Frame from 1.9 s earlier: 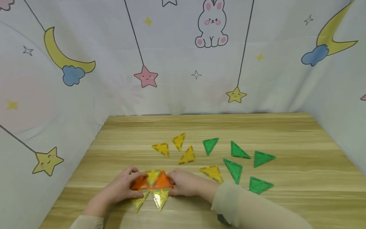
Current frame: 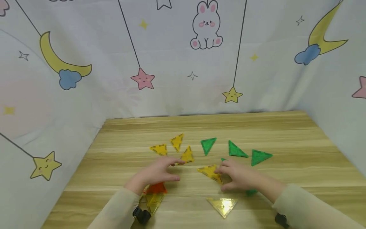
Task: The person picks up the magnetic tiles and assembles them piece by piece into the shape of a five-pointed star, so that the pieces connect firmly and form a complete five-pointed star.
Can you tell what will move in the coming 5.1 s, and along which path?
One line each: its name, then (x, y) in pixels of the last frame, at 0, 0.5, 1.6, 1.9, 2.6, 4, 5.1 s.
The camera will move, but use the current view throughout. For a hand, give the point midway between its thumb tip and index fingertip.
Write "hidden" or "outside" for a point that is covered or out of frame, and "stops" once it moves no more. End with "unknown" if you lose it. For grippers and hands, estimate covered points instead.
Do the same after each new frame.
yellow triangular magnetic tile: (211, 172) (211, 172) (191, 179) (189, 179) (186, 177) (182, 182) (184, 191)
yellow triangular magnetic tile: (223, 205) (221, 206) (214, 198) (213, 197) (211, 190) (209, 183) (195, 190)
left hand: (180, 169) (200, 170) (177, 183) (180, 176) (180, 175) (179, 181) (182, 190)
right hand: (214, 180) (216, 192) (210, 182) (213, 185) (211, 187) (203, 179) (189, 186)

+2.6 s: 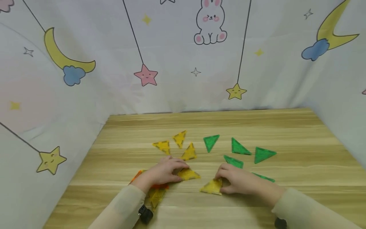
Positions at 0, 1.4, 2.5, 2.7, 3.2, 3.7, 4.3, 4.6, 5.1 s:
yellow triangular magnetic tile: (188, 174) (185, 179) (186, 187) stops
yellow triangular magnetic tile: (213, 187) (211, 180) (198, 187) stops
yellow triangular magnetic tile: (163, 146) (163, 146) (163, 146) (163, 146) (163, 146) (163, 146) (167, 152) (170, 154) (173, 159)
yellow triangular magnetic tile: (189, 153) (189, 153) (189, 153) (189, 153) (189, 153) (189, 153) (188, 158) (187, 160) (186, 161)
left hand: (183, 172) (182, 178) (184, 187) (184, 187) (184, 186) (169, 155) (165, 151) (166, 154) (168, 159)
right hand: (213, 185) (206, 176) (192, 183) (191, 183) (191, 183) (190, 159) (187, 161) (186, 162) (184, 158)

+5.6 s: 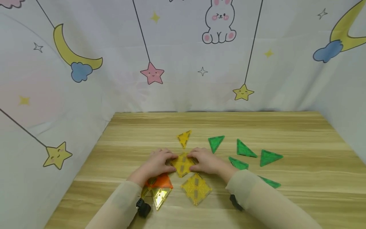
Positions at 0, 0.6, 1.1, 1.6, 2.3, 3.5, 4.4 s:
yellow triangular magnetic tile: (184, 138) (184, 138) (184, 139) (186, 138) (188, 140) (198, 143) (198, 143)
green triangular magnetic tile: (215, 142) (215, 142) (215, 145) (214, 142) (214, 141) (206, 144) (206, 144)
left hand: (175, 162) (173, 154) (179, 140) (181, 139) (186, 140) (196, 144) (196, 145)
right hand: (184, 161) (196, 153) (212, 143) (214, 142) (212, 141) (202, 144) (202, 144)

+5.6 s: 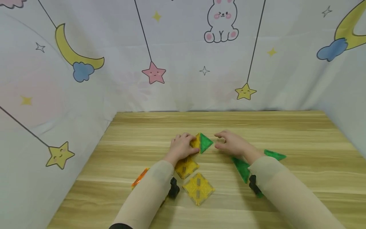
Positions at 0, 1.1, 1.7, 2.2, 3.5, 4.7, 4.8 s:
green triangular magnetic tile: hidden (233, 147) (221, 150) (220, 152) (220, 155) stops
green triangular magnetic tile: (242, 169) (242, 169) (244, 171) (245, 175) (245, 166) (235, 156) (235, 155)
left hand: (195, 143) (208, 143) (210, 145) (215, 148) (215, 152) stops
right hand: (211, 140) (231, 148) (219, 151) (219, 155) (233, 159) (228, 153) (227, 153)

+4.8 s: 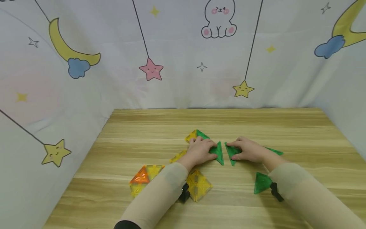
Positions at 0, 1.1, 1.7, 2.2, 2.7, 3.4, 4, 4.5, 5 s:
green triangular magnetic tile: (276, 152) (276, 152) (262, 158) (253, 161) (248, 169) (244, 173) (244, 173) (241, 172) (241, 171)
green triangular magnetic tile: (262, 183) (262, 183) (262, 183) (262, 183) (262, 183) (259, 193) (260, 190) (260, 178) (261, 174)
left hand: (214, 150) (216, 147) (218, 148) (218, 149) (224, 153) (235, 159) (243, 169) (239, 168) (239, 169)
right hand: (225, 150) (237, 147) (249, 155) (245, 159) (241, 167) (249, 175) (255, 183) (255, 171) (257, 169)

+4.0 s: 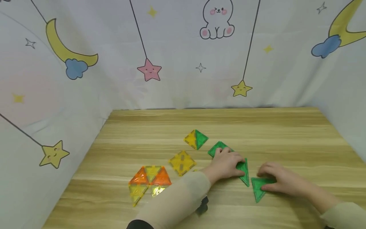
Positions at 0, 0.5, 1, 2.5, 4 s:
green triangular magnetic tile: (260, 188) (260, 175) (261, 172) (262, 174) (254, 172)
right hand: (254, 181) (254, 169) (256, 167) (257, 171) (244, 170)

